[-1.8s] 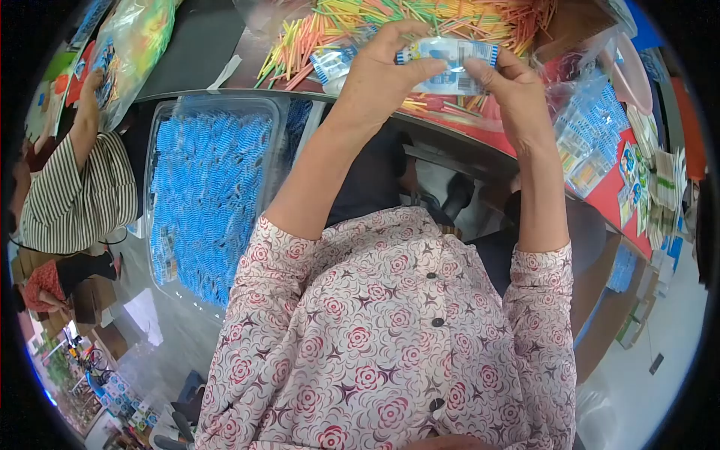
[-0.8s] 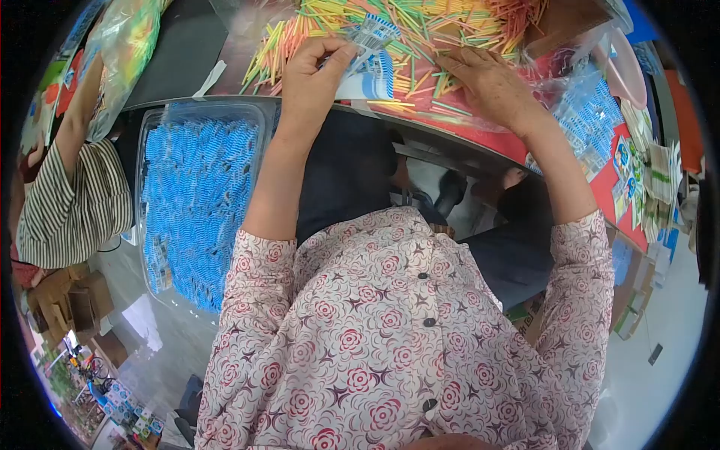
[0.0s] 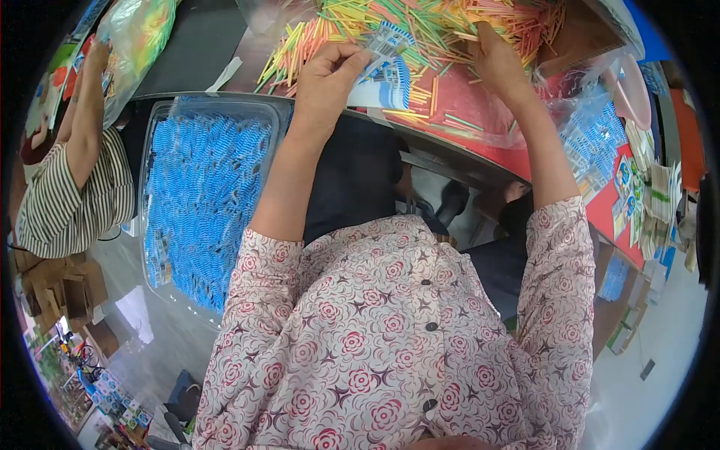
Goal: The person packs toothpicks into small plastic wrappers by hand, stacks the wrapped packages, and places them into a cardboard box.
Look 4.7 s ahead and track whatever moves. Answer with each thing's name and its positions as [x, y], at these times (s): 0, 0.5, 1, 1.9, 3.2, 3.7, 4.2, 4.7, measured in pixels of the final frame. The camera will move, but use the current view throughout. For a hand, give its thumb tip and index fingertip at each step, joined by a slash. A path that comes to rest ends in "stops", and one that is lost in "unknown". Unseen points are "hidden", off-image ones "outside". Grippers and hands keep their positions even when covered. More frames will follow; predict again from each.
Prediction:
blue and white plastic wrapper: [382, 47] [383, 48] [393, 40] [453, 41] [449, 29] [406, 32] [425, 44] [488, 84]
bunch of colored toothpicks: [472, 36] [433, 21] [495, 36] [512, 57] [508, 61] [474, 71] [498, 71] [523, 72]
left hand: [366, 56]/[367, 56] [366, 55]/[367, 56] [372, 50]/[372, 47] [459, 40]/[473, 32] [439, 20]/[444, 18] [392, 19]/[398, 20] [412, 39]/[418, 36] [484, 77]/[485, 75]
right hand: [473, 43]/[479, 36] [437, 27]/[448, 28] [482, 37]/[478, 47] [493, 41]/[487, 40] [488, 51]/[488, 44] [467, 74]/[472, 68] [454, 87]/[460, 83] [510, 70]/[499, 68]

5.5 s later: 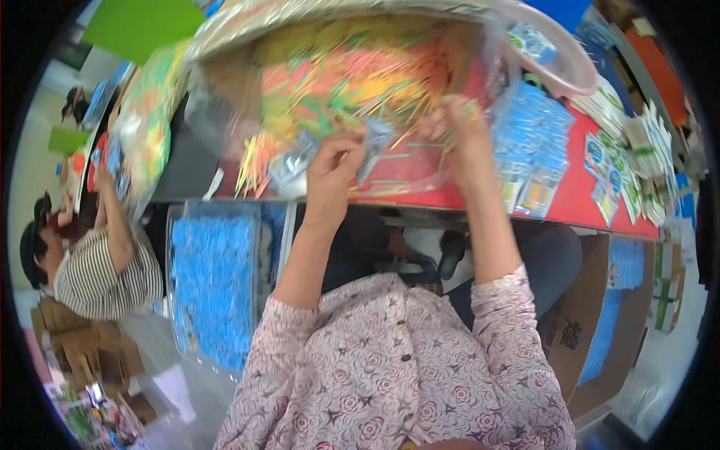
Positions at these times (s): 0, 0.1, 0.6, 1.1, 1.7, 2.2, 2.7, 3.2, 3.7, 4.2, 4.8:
blue and white plastic wrapper: [375, 144] [381, 151] [386, 166] [382, 153] [385, 155] [388, 150] [372, 134] [394, 143] [524, 167] [538, 190] [531, 191]
bunch of colored toothpicks: [464, 112] [466, 104] [415, 150] [435, 128] [395, 130] [400, 135] [373, 129] [391, 151] [516, 168] [534, 194] hidden
left hand: [355, 153]/[354, 149] [361, 158]/[358, 154] [362, 165]/[356, 162] [360, 162]/[355, 158] [366, 163]/[361, 160] [366, 157]/[363, 156] [359, 138]/[352, 134] [377, 145]/[373, 130] [373, 160]/[372, 139] [352, 157]/[353, 144] [286, 164]/[279, 159]
right hand: [451, 100]/[439, 106] [459, 91]/[445, 100] [392, 159]/[390, 154] [434, 90]/[424, 119] [414, 89]/[394, 113] [415, 107]/[394, 126] [376, 114]/[380, 101] [388, 133]/[392, 108] [533, 168]/[533, 154] [545, 194]/[549, 167] [456, 170]/[449, 146]

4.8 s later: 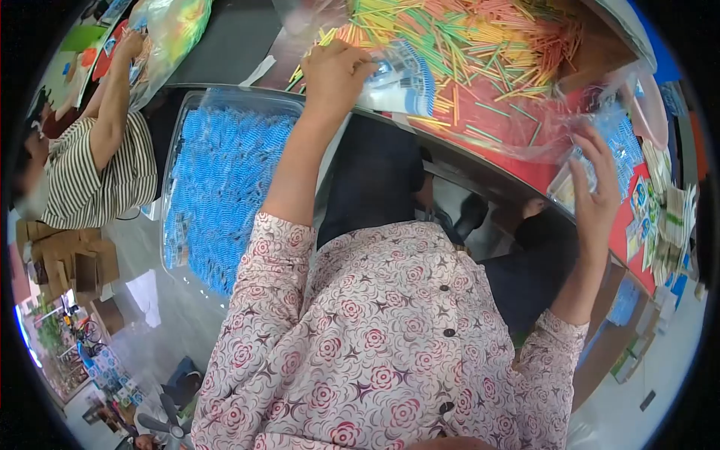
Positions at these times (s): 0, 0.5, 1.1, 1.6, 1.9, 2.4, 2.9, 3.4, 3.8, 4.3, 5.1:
blue and white plastic wrapper: [388, 67] [401, 62] [456, 69] [467, 111] [432, 73] [400, 44] [396, 42] [399, 41] [487, 65] [481, 60] [480, 62]
bunch of colored toothpicks: hidden hidden hidden hidden hidden hidden hidden [511, 50] [533, 62] [516, 65] [514, 68]
left hand: [373, 69]/[366, 60] [395, 62]/[387, 58] [454, 78]/[456, 66] [457, 105]/[454, 96] [414, 77]/[415, 78] [377, 49]/[383, 52] [374, 50]/[379, 51] [379, 47]/[384, 48] [478, 68]/[489, 65] [478, 61]/[491, 53] [476, 61]/[493, 55]
right hand: [576, 162]/[580, 137] [495, 144]/[489, 129] [467, 67]/[459, 66] [478, 99]/[475, 97] [471, 54]/[474, 53] [439, 57]/[446, 49] [454, 58]/[463, 50] [502, 54]/[504, 55] [525, 55]/[512, 52] [498, 69]/[497, 45] [496, 63]/[490, 51]

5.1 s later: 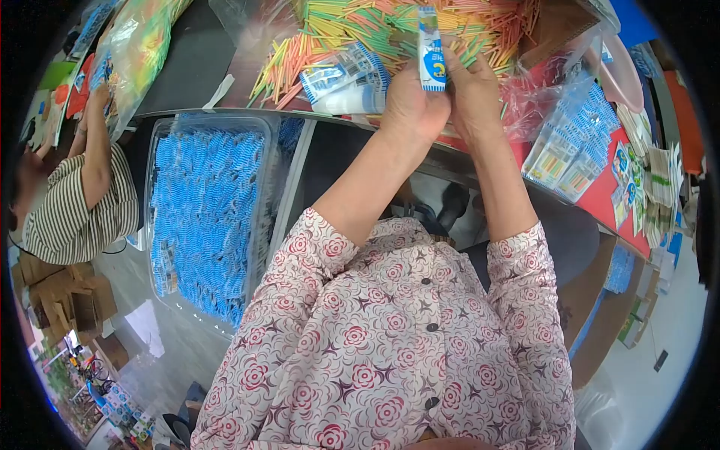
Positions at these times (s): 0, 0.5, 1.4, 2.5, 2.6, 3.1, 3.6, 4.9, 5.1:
blue and white plastic wrapper: [431, 49] [354, 39] [371, 50] [444, 62] [451, 75] [458, 91] [465, 99] [474, 105] [471, 100]
bunch of colored toothpicks: [467, 51] [501, 58] [472, 37] [501, 74] [533, 77] [545, 73] [520, 86] [532, 84] [558, 96]
left hand: [427, 49]/[443, 40] [337, 37]/[357, 7] [353, 48]/[358, 49] [420, 67]/[416, 64] [428, 74]/[422, 71] [440, 89]/[434, 85] [448, 96]/[443, 93] [466, 101]/[461, 95] [455, 94]/[452, 88]
right hand: [447, 48]/[441, 37] [485, 54]/[480, 53] [469, 46]/[470, 40] [488, 65]/[476, 68] [533, 49]/[508, 51] [574, 55]/[534, 47] [543, 64]/[505, 62] [512, 66]/[489, 70] [576, 72]/[547, 60]

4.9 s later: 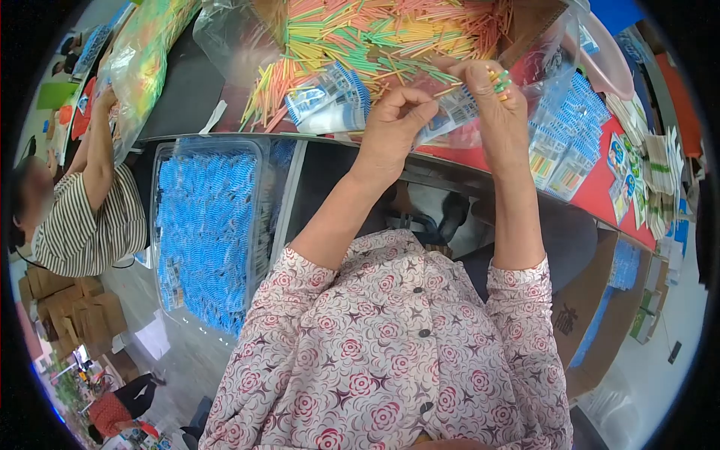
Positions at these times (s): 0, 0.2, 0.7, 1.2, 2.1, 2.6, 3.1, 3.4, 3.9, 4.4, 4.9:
blue and white plastic wrapper: [449, 112] [445, 107] [450, 108] [452, 108] [456, 87] [511, 153] [569, 176] [573, 177] [573, 177] [565, 181] [596, 194]
bunch of colored toothpicks: [497, 83] [528, 91] [507, 84] [492, 94] [452, 96] [512, 158] [569, 182] hidden hidden hidden hidden
stack of filled blue packages: [579, 144] [579, 144] [579, 144] [579, 144] [579, 144] [579, 144] [579, 144] [579, 144] [579, 144] [572, 163] [601, 179]
left hand: [437, 110]/[432, 104] [425, 103]/[422, 99] [433, 106]/[430, 102] [431, 104]/[427, 102] [447, 99]/[446, 87] [508, 161]/[508, 150] [528, 177]/[531, 126] [532, 175]/[539, 121] [531, 174]/[535, 116] [531, 171]/[542, 115] [538, 190]/[549, 125]
right hand: [473, 68]/[454, 75] [544, 63]/[512, 56] [538, 62]/[500, 48] [491, 74]/[463, 71] [465, 70]/[465, 41] [524, 151]/[526, 132] [574, 187]/[578, 162] [587, 178]/[621, 158] [580, 173]/[605, 147] [566, 169]/[582, 150] [604, 186]/[613, 175]

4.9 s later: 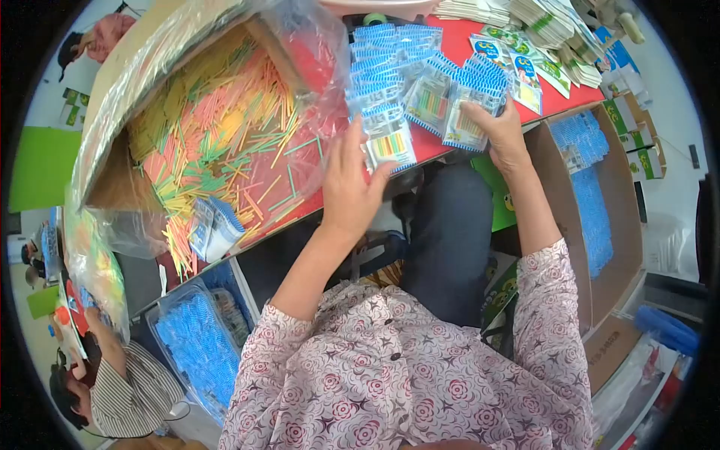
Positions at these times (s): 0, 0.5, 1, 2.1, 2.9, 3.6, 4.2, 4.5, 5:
stack of filled blue packages: [467, 99] [495, 81] [489, 81] [484, 102] [533, 126] [573, 172] [575, 162] stops
left hand: [393, 176]/[349, 117] [478, 101]/[452, 47] [469, 56]/[466, 54] [495, 131]/[469, 73] [540, 161]/[540, 84] [521, 145]/[508, 85] [505, 149]/[498, 106] [504, 151]/[502, 118] [500, 152]/[501, 121]
right hand: [464, 108]/[473, 85] [494, 102]/[509, 68] [481, 111]/[496, 78] [492, 124]/[501, 72] [546, 154]/[551, 114] [571, 167]/[571, 169] [561, 167]/[568, 170] [549, 167]/[556, 165] [562, 167]/[567, 163]

